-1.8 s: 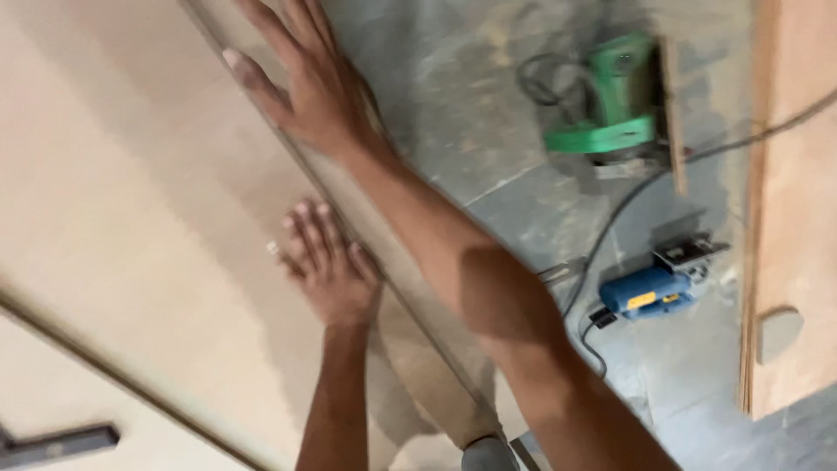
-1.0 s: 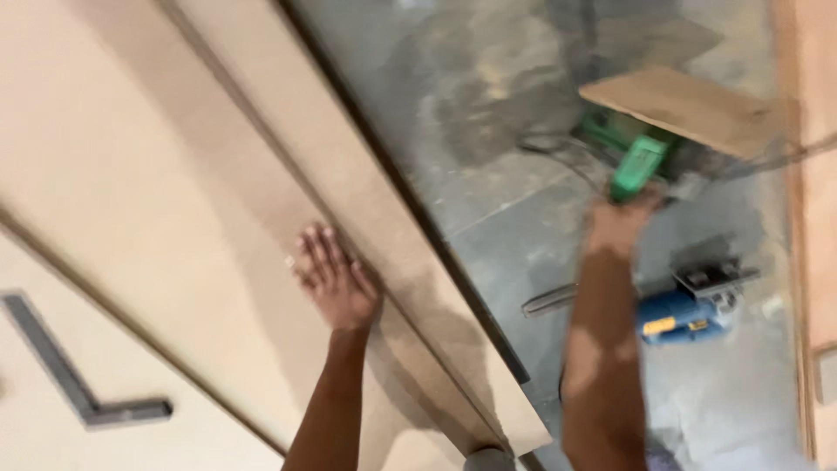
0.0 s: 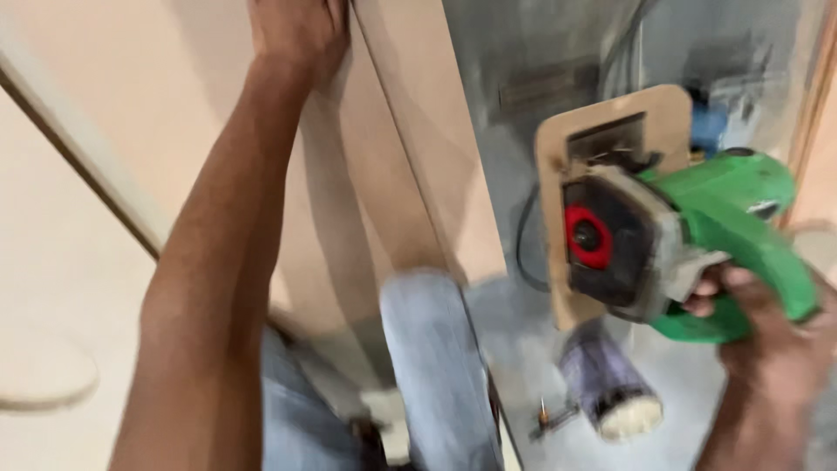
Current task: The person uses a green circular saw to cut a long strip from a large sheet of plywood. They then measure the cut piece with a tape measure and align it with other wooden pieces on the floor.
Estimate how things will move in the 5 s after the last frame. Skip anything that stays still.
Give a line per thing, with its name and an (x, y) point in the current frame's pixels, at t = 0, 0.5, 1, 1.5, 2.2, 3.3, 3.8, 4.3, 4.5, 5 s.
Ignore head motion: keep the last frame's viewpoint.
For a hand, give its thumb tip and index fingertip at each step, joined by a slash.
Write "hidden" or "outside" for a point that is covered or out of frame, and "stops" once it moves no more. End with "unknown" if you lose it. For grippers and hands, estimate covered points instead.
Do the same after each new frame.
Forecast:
green circular saw: (667, 235) (557, 350) (541, 342) (540, 340) (536, 334) (523, 270) (505, 224) (513, 207) (510, 194) (484, 81)
long wooden guide strip: (315, 33) (366, 155) (361, 151) (364, 155) (353, 144) (337, 105) (339, 112) (297, 11) outside outside
right hand: (726, 264)/(718, 258) (558, 374)/(568, 367) (538, 366)/(544, 362) (534, 368)/(537, 362) (530, 359)/(534, 357) (510, 274)/(514, 277) (496, 210)/(497, 208) (497, 211)/(498, 214) (494, 201)/(501, 205) (464, 82)/(468, 93)

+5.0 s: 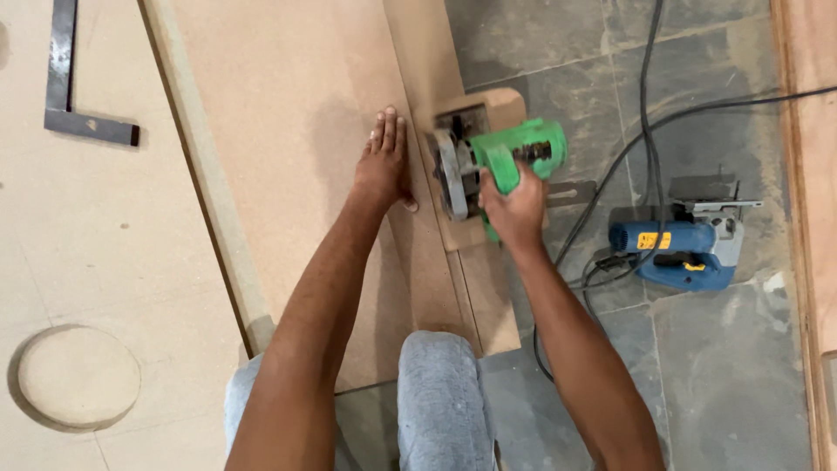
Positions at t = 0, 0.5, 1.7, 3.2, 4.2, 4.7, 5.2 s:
green circular saw: (494, 164) (473, 94) (467, 75) (466, 54) (459, 23) outside outside
long wooden guide strip: (379, 118) (382, 132) (384, 131) (373, 113) outside outside outside
left hand: (410, 210)/(399, 117) (411, 212)/(399, 119) (411, 212)/(399, 119) (373, 9)/outside outside outside outside
right hand: (483, 170)/(486, 178) (465, 87)/(465, 93) (460, 63)/(459, 70) (465, 80)/(469, 85) (457, 54)/(468, 54) outside outside

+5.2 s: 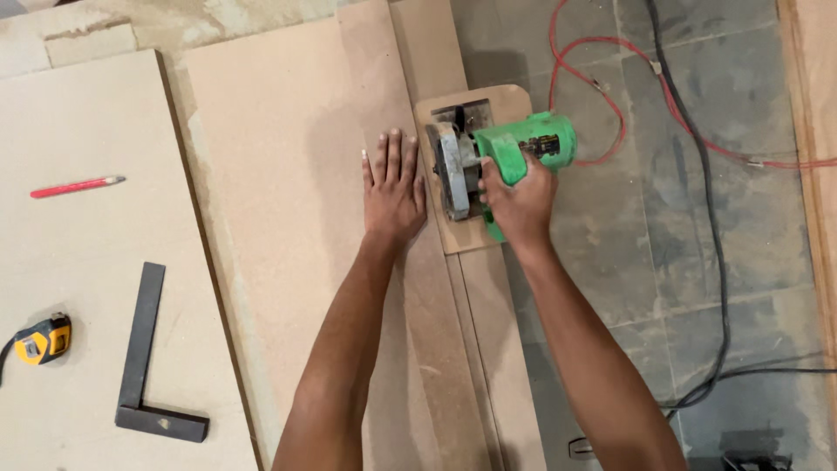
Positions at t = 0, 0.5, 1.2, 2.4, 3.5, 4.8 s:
green circular saw: (493, 160) (486, 93) outside (516, 39) (595, 118) hidden
long wooden guide strip: (412, 249) (400, 170) (386, 130) (409, 123) (425, 253) outside
left hand: (420, 175)/(410, 132) (398, 83)/(389, 36) (397, 79)/(387, 33) (397, 81)/(389, 35) (394, 117)/(363, 82) outside
right hand: (485, 158)/(486, 161) (478, 109)/(482, 119) outside/(457, 9) (578, 40)/(562, 49) (426, 363)/(471, 326) outside

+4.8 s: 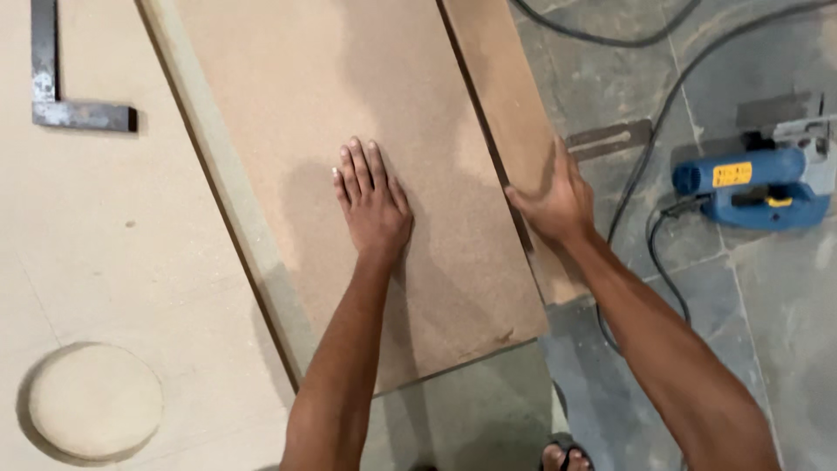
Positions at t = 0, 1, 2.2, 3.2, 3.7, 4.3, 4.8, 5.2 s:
long wooden guide strip: (523, 137) (572, 90) stops
left hand: (392, 176)/(368, 142) (372, 374)/(342, 344) outside/(517, 438) (301, 279)/(284, 254) (233, 238)/(202, 212) (227, 235)/(201, 211) (237, 241)/(210, 215) (241, 241)/(214, 215)
right hand: (510, 191)/(565, 132) (551, 290)/(544, 279) (479, 395)/(448, 352) (407, 252)/(407, 207) (338, 191)/(331, 142) (323, 184)/(315, 135) (338, 195)/(330, 144) (382, 180)/(381, 142)

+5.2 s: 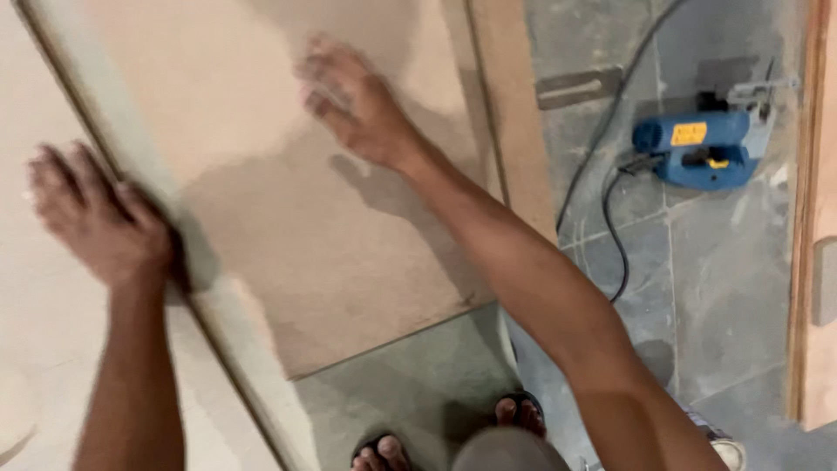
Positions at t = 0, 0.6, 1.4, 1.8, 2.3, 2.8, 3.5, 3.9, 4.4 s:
yellow and black tape measure: outside outside outside outside outside outside outside outside (315, 289)
long narrow plywood strip: hidden (475, 104) (546, 183) (519, 188) (431, 190) (408, 265) stops
left hand: (123, 180)/(71, 140) (368, 278)/(341, 245) (408, 391)/(400, 361) (395, 402)/(385, 373) (390, 358)/(383, 326) (75, 191)/(64, 135) (229, 262)/(192, 230) (36, 222)/outside (183, 245)/(159, 200)
right hand: (320, 103)/(318, 50) (487, 208)/(522, 166) (585, 298)/(546, 277) (540, 324)/(548, 278) (459, 331)/(511, 267) (183, 196)/(127, 125) (15, 2)/outside outside (320, 315)/(309, 264)

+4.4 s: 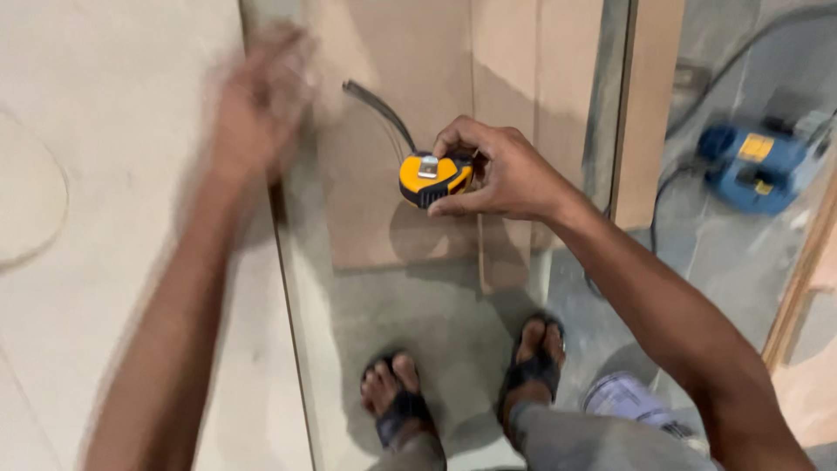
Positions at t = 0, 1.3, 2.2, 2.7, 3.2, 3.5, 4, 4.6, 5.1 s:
yellow and black tape measure: (434, 178) (412, 237) (408, 234) (409, 224) (279, 196) (166, 202) outside outside outside
long narrow plywood strip: (505, 98) (505, 98) (505, 98) (505, 98) (464, 145) (422, 122) stops
left hand: (306, 91)/(297, 32) (419, 238)/(403, 208) (415, 235)/(398, 205) (422, 233)/(424, 206) (286, 188)/(277, 153) (180, 195)/(169, 157) outside outside outside
right hand: (430, 208)/(434, 151) (533, 197)/(534, 190) (531, 198)/(532, 190) (531, 189)/(539, 169) (447, 178)/(490, 100) (516, 248)/(557, 191) (581, 126)/(615, 84) outside outside

